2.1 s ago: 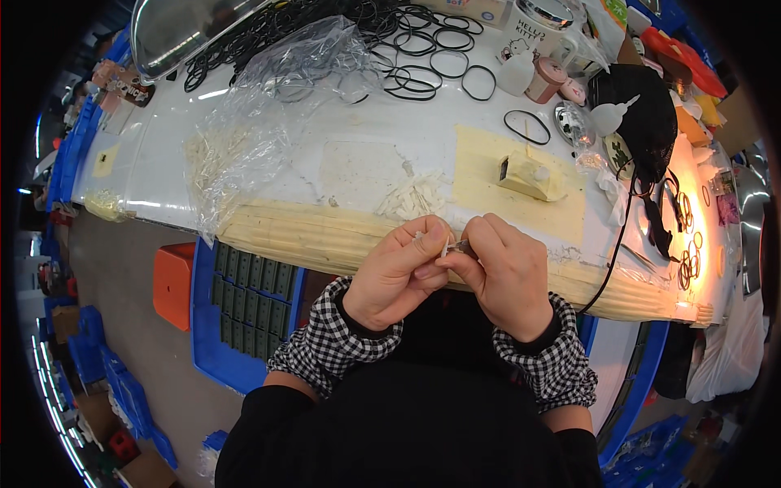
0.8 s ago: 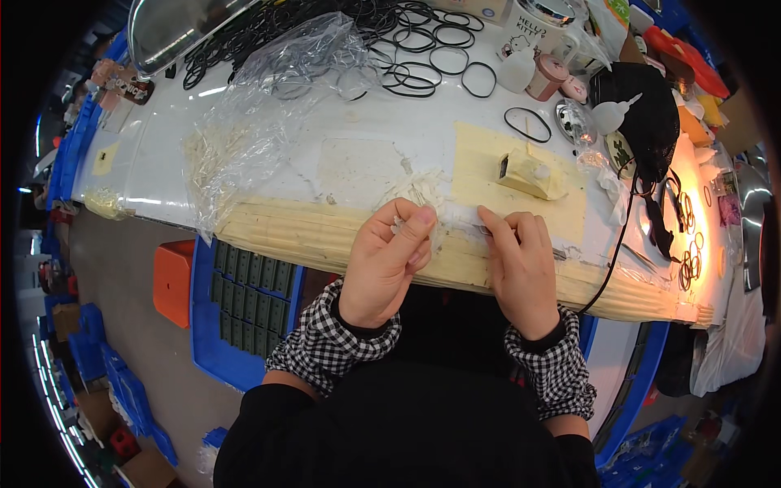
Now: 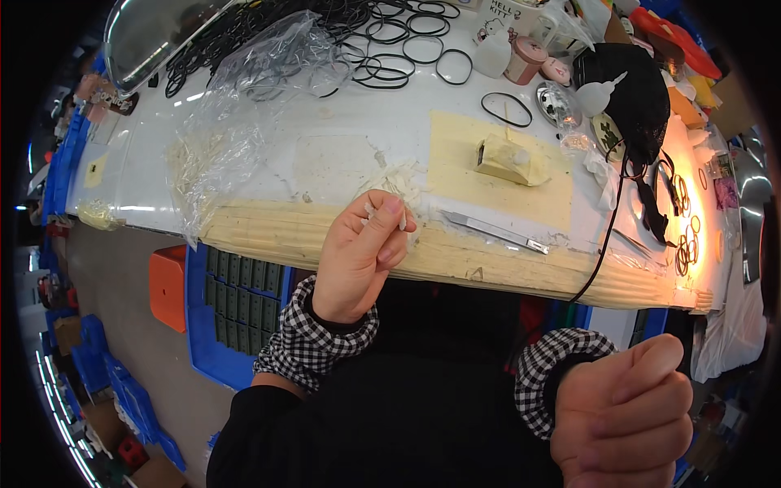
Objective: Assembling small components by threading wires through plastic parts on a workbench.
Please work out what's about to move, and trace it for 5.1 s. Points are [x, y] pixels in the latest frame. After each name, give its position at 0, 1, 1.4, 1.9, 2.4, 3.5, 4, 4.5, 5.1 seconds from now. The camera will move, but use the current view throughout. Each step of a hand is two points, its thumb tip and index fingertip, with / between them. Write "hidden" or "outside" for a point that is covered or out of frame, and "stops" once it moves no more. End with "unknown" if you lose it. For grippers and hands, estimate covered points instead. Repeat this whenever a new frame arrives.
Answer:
metal utility knife: [495, 232] [495, 232] [481, 222] [464, 243] [462, 241] [451, 242] [458, 239] [447, 217] [481, 249]
handful of small white plastic parts: [369, 213] [377, 221] [384, 216] [394, 226] [387, 220] [395, 229] [391, 227] [355, 234] [395, 235]
small white plastic part: [403, 220] [422, 220] [418, 220] [426, 235] [420, 229] [427, 241] [420, 239] hidden hidden
left hand: [389, 200]/[399, 211] [404, 207]/[419, 211] [401, 203]/[417, 219] [415, 215]/[428, 230] [409, 210]/[423, 225] [416, 221]/[427, 236] [403, 216]/[414, 233] [347, 192]/[368, 208] [419, 220]/[433, 231]
right hand: outside/[579, 487] [459, 248]/[467, 222] [494, 232]/[495, 218] [442, 247]/[462, 242] [435, 256]/[480, 248] [419, 258]/[465, 250] [432, 249]/[470, 244] [443, 221]/[443, 206] [428, 258]/[454, 243]

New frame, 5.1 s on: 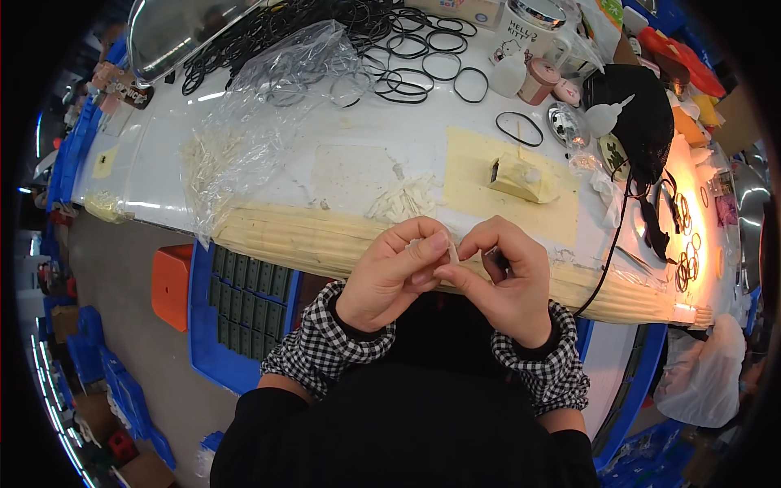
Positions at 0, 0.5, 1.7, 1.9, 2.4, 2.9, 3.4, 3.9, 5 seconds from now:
metal utility knife: [494, 261] [466, 258] [461, 263] [461, 265] [462, 264] [462, 265] [462, 264] [465, 235] [468, 250]
handful of small white plastic parts: [412, 245] [415, 245] [410, 250] [410, 250] [409, 251] [404, 251] [403, 249] [381, 240] [407, 240]
small white plastic part: [453, 253] [444, 258] [442, 264] [442, 265] [442, 265] [440, 264] [441, 263] hidden hidden
left hand: [436, 232]/[448, 243] [434, 236]/[443, 253] [435, 241]/[438, 259] [434, 241]/[439, 259] [435, 244]/[439, 259] [433, 244]/[437, 257] [432, 243]/[434, 254] [378, 204]/[396, 219] [428, 225]/[437, 246]
right hand: [444, 268]/[469, 255] [436, 274]/[476, 261] [434, 280]/[473, 265] [435, 282]/[473, 266] [436, 281]/[475, 268] [436, 280]/[477, 268] [438, 277]/[478, 267] [469, 240]/[469, 228] [438, 269]/[465, 248]

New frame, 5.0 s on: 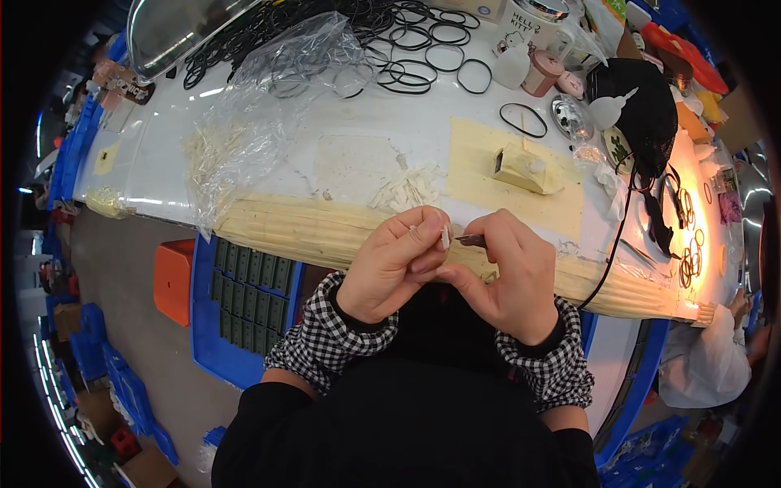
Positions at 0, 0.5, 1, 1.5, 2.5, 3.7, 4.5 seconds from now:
metal utility knife: [475, 240] [468, 250] [467, 253] [468, 256] hidden [465, 256] [461, 213]
handful of small white plastic parts: [412, 229] [418, 234] [417, 237] [417, 236] hidden [414, 235] [373, 220]
small white plastic part: [445, 238] [450, 252] [448, 254] [448, 256] hidden [447, 255] hidden
left hand: [434, 215]/[443, 236] [442, 225]/[440, 249] stops
right hand: [444, 259]/[472, 238] [439, 272]/[477, 254] stops

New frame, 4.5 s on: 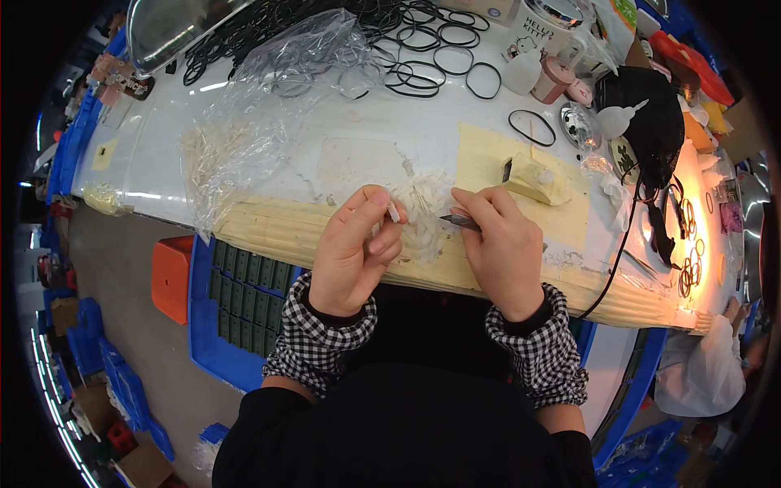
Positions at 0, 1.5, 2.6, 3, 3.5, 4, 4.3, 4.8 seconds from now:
metal utility knife: [465, 222] [504, 276] [488, 243] [476, 240] [473, 241] stops
handful of small white plastic parts: [376, 229] [413, 240] [422, 230] stops
small white plastic part: [394, 212] [462, 245] [456, 239] [457, 243] stops
left hand: [379, 197]/[386, 207] [440, 224]/[457, 238] [445, 209]/[453, 237] [445, 216]/[454, 238] [440, 215]/[449, 238] stops
right hand: [471, 227]/[464, 204] [470, 255]/[481, 253] [450, 265]/[492, 249] [448, 254]/[488, 246] stops

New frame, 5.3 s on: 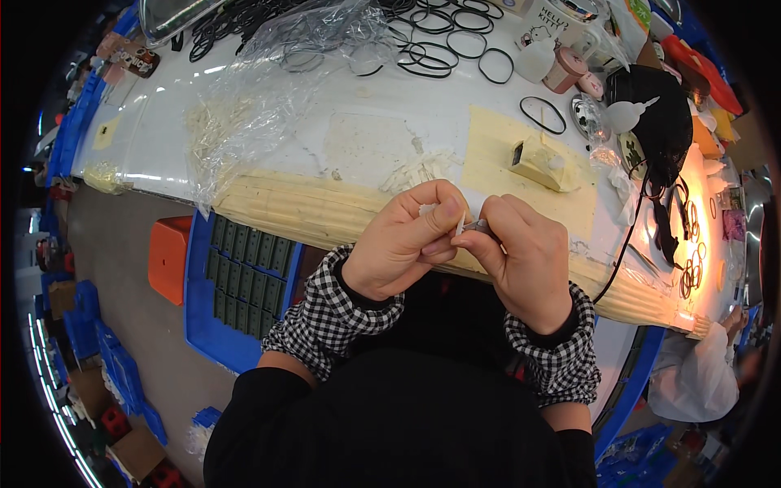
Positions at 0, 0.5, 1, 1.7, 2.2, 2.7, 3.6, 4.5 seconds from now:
metal utility knife: [478, 227] [509, 247] [509, 249] [455, 201] [483, 210] [502, 234] [477, 221] [476, 226]
handful of small white plastic parts: [426, 210] [414, 205] [414, 205] [374, 202] [389, 211] [407, 205] [421, 210] hidden
small white plastic part: [460, 226] [458, 212] [457, 209] hidden hidden hidden hidden hidden
left hand: [446, 195]/[453, 221] [444, 190]/[449, 204] [445, 187]/[448, 206] [367, 162]/[387, 169] [396, 166]/[415, 171] [440, 195]/[451, 196] [448, 197]/[451, 219] unknown
right hand: [450, 240]/[488, 232] [466, 227]/[479, 206] [481, 219]/[491, 214] [464, 209]/[457, 185] [479, 209]/[471, 190] [469, 220]/[469, 210] [450, 232]/[486, 225] [451, 236]/[487, 231]

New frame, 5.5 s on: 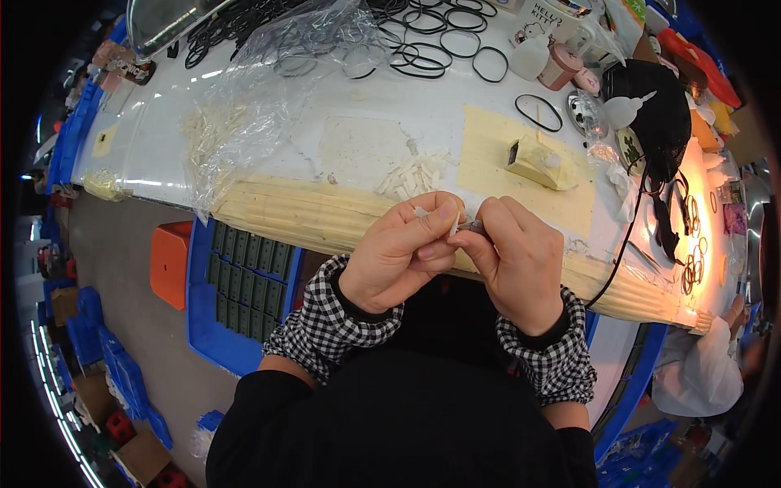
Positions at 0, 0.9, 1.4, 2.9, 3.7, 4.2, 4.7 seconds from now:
metal utility knife: [473, 226] [518, 218] [486, 217] [480, 218] [475, 222] stops
handful of small white plastic parts: [420, 213] [402, 220] [394, 224] [417, 207] [421, 211] [421, 211] hidden
small white plastic part: [454, 226] [421, 200] hidden hidden hidden hidden hidden
left hand: [444, 200]/[453, 220] [409, 182]/[427, 195] [400, 181]/[423, 187] [441, 196]/[447, 217] [441, 203]/[448, 219] [441, 204]/[448, 220] unknown
right hand: [448, 238]/[484, 230] [503, 216]/[508, 207] [485, 218]/[486, 206] [447, 239]/[485, 225] [448, 237]/[486, 229] stops

